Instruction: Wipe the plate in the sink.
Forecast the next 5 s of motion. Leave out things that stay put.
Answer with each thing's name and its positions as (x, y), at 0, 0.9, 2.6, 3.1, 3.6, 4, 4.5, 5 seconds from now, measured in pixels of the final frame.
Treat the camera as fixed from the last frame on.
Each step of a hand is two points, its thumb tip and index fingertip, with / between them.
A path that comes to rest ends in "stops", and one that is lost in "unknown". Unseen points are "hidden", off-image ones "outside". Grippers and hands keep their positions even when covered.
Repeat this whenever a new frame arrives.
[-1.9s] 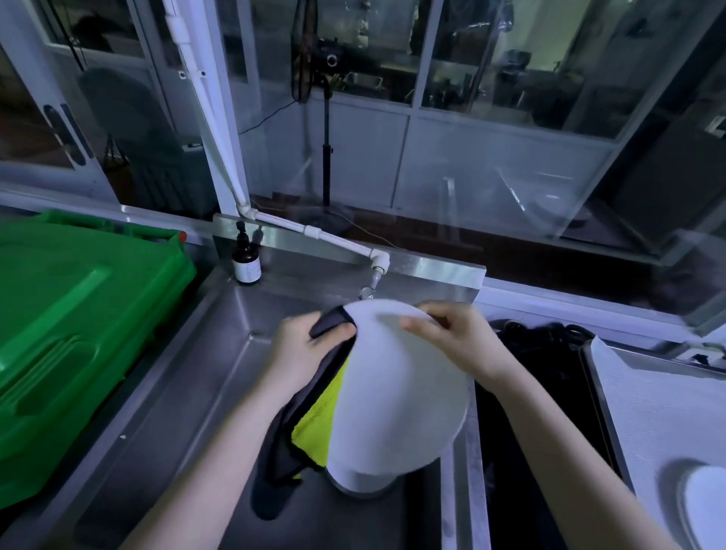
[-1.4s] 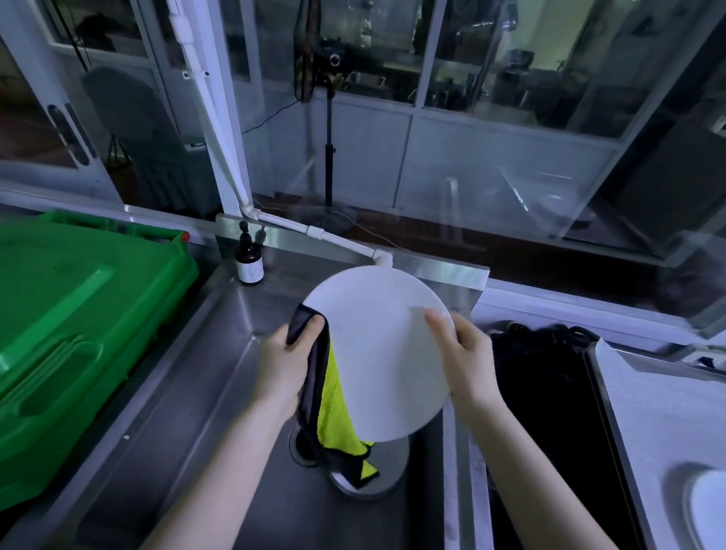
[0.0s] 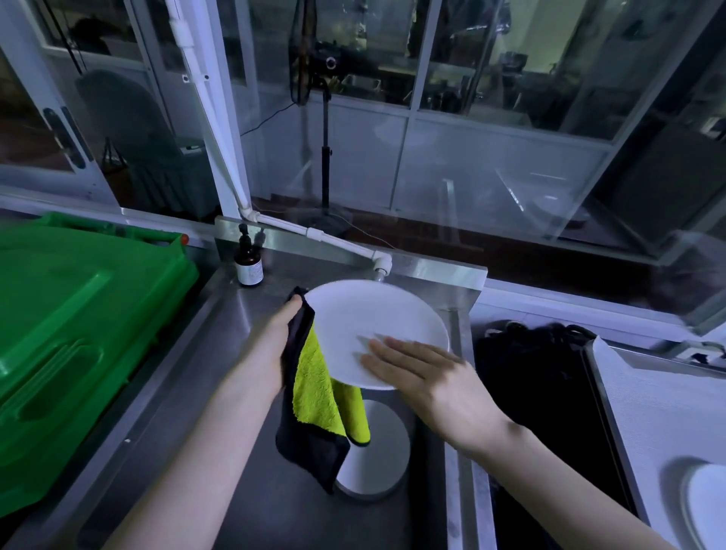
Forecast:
white plate: (374, 335) (389, 350) hidden hidden (404, 315) (409, 305) (403, 315) (404, 334)
dark gray and yellow-green cloth: (318, 397) (329, 366) (321, 353) (346, 345) (333, 355) (354, 336) (353, 375) (339, 349)
left hand: (303, 294)/(318, 302) (382, 318)/(389, 272) (371, 336)/(372, 294) (382, 332)/(366, 283) (405, 271)/(383, 226) (420, 309)/(404, 256) (383, 289)/(345, 283) (390, 314)/(399, 278)
right hand: (400, 378)/(368, 354) (409, 303)/(390, 331) unknown

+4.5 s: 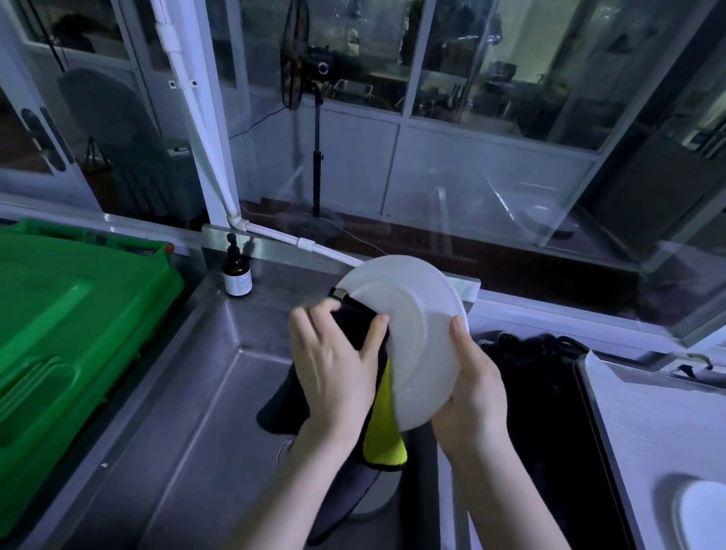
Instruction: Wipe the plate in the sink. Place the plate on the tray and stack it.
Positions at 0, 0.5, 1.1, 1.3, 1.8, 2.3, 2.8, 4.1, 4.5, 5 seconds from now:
white plate: (399, 340) (400, 358) (399, 357) (401, 341) (364, 377) (363, 361) (342, 372) (601, 484) outside outside
dark gray and yellow-green cloth: (346, 403) (331, 374) (344, 390) (323, 409) (283, 417) (262, 385) (264, 425) (552, 531) outside outside
left hand: (378, 311)/(338, 304) (385, 337)/(394, 299) (366, 345)/(367, 302) (357, 396)/(358, 343) (316, 337)/(318, 300) (294, 381)/(306, 352) (273, 354)/(279, 334) (583, 474)/(577, 430) (686, 528)/(696, 485) (686, 536)/(707, 507)
right hand: (451, 323)/(418, 331) (437, 331)/(406, 338) (438, 329)/(408, 345) (448, 314)/(420, 333) (389, 339)/(366, 355) (395, 333)/(375, 335) (326, 375)/(330, 397) (722, 537)/(725, 526) outside outside

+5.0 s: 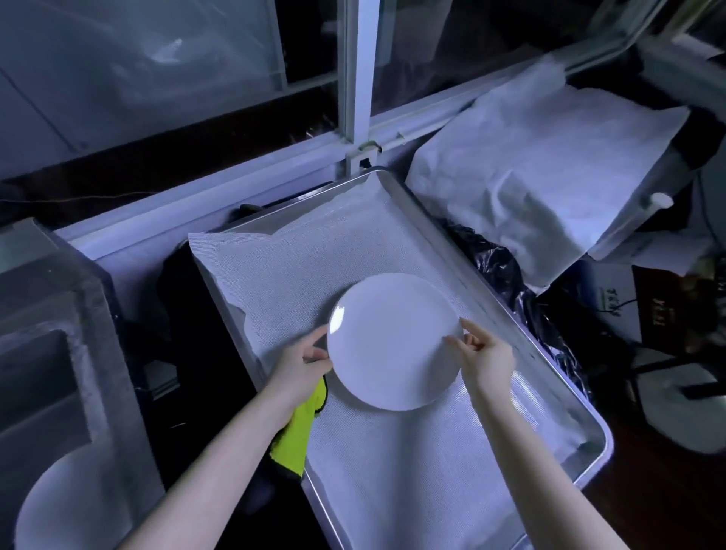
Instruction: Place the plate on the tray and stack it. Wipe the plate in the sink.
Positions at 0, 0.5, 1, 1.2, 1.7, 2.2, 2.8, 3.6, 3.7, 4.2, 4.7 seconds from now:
white plate: (395, 341) (394, 342) (375, 324) stops
white plate: (70, 505) (70, 505) (70, 505) (70, 505) (70, 505) (70, 505) (61, 511) (43, 519) (34, 524) outside outside
dark gray and yellow-green cloth: (293, 433) (293, 438) (227, 440) (112, 474) outside outside outside outside outside outside outside
left hand: (329, 362)/(335, 323) (331, 363)/(344, 321) (229, 372)/(234, 343) (63, 414)/(49, 383) outside outside outside/(4, 525) outside outside outside outside
right hand: (451, 340)/(455, 320) (445, 340)/(449, 321) (253, 446)/(258, 393) (141, 523)/(149, 442) outside outside (107, 481)/(120, 441) (77, 474)/(83, 461) (64, 478)/(71, 464) outside outside

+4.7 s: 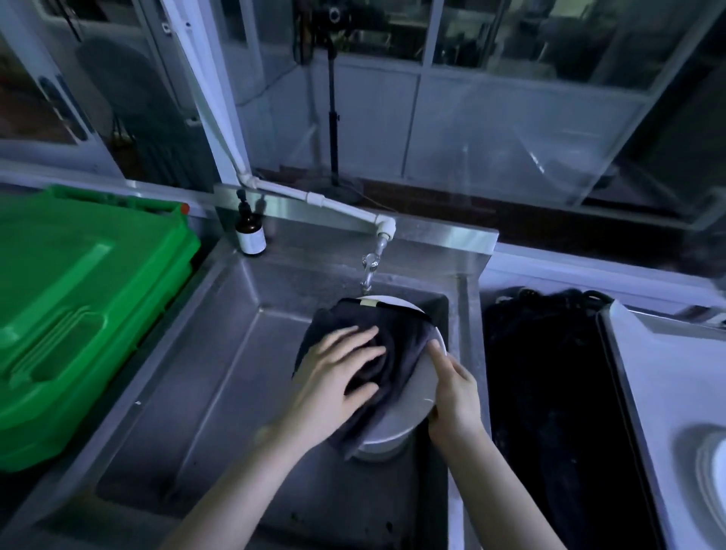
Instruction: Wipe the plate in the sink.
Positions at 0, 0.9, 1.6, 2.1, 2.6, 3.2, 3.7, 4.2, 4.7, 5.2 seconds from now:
white plate: (383, 370) (420, 341) (424, 322) (426, 344) (432, 351) (435, 369) (439, 341) (437, 336) (415, 296) (439, 341)
dark gray and yellow-green cloth: (365, 365) (367, 358) (352, 362) (367, 361) (375, 344) (382, 370) (373, 361) (373, 367) (392, 377) (361, 362)
left hand: (369, 380)/(381, 349) (419, 307)/(422, 258) (392, 313)/(387, 266) (427, 304)/(426, 253) (452, 324)/(457, 267) (420, 314)/(406, 296) (398, 290)/(383, 277) (384, 286)/(369, 290) (347, 279)/(353, 287) (391, 283)/(371, 287)
right hand: (425, 342)/(411, 355) (467, 303)/(456, 343) (492, 287)/(478, 328) (466, 306)/(468, 342) (460, 309)/(441, 336) (427, 303)/(428, 323) (462, 276)/(482, 312) (463, 270)/(487, 307) (486, 268)/(470, 288) (460, 268)/(477, 299)

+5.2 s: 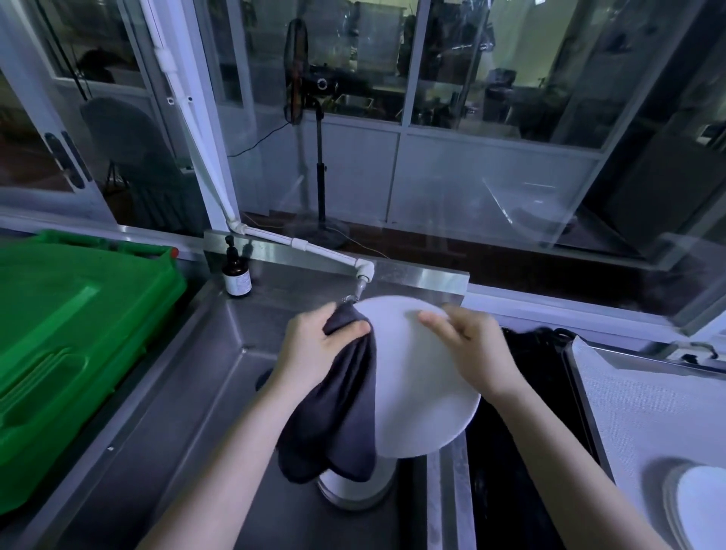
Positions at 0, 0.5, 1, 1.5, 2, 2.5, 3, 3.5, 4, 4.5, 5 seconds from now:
white plate: (406, 376) (415, 386) (410, 399) (387, 340) (391, 350) (399, 377) (393, 356) (397, 387) (372, 332) (382, 347) (394, 394)
dark gray and yellow-green cloth: (335, 399) (339, 403) (337, 403) (345, 390) (341, 398) (336, 409) (346, 412) (318, 391) (353, 404) (336, 407) (311, 396)
left hand: (362, 323)/(345, 327) (372, 341)/(368, 323) (390, 350)/(380, 334) (332, 307)/(324, 326) (333, 318)/(325, 327) (344, 327)/(337, 318) (336, 321)/(332, 327) (376, 329)/(357, 330) (309, 317)/(313, 329) (323, 315)/(325, 324) (380, 334)/(358, 330)
right hand: (421, 310)/(440, 337) (409, 319)/(444, 342) (398, 329)/(435, 353) (428, 312)/(434, 315) (434, 299)/(464, 338) (426, 315)/(458, 349) (432, 295)/(453, 335) (389, 327)/(414, 337) (423, 305)/(424, 330) (423, 297)/(429, 335) (384, 331)/(415, 344)

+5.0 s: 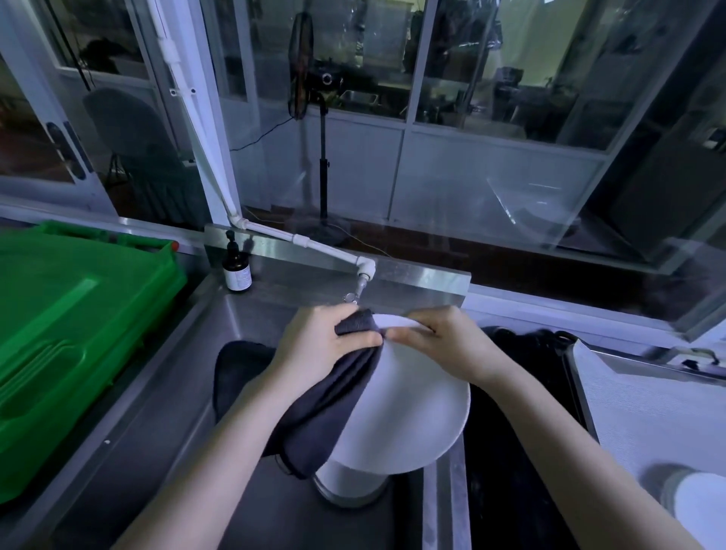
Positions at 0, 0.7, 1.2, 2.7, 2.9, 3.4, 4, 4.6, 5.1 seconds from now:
white plate: (392, 395) (405, 388) (370, 341) (364, 338) (354, 346) (382, 348) (388, 357) (395, 327) (389, 344)
dark gray and yellow-green cloth: (309, 395) (318, 395) (345, 407) (319, 398) (330, 383) (332, 361) (334, 387) (347, 341) (344, 381)
left hand: (380, 334)/(358, 329) (376, 324)/(361, 319) (308, 319)/(312, 329) (290, 300)/(306, 313) (314, 282)/(327, 293) (371, 315)/(376, 273) (342, 321)/(344, 278) (389, 328)/(396, 287) (376, 314)/(379, 272)
right hand: (384, 331)/(415, 345) (392, 327)/(423, 339) (419, 310)/(428, 339) (389, 387)/(355, 364) (379, 379)/(349, 371) (395, 338)/(381, 341) (425, 350)/(406, 343) (437, 326)/(411, 315) (427, 338)/(404, 330)

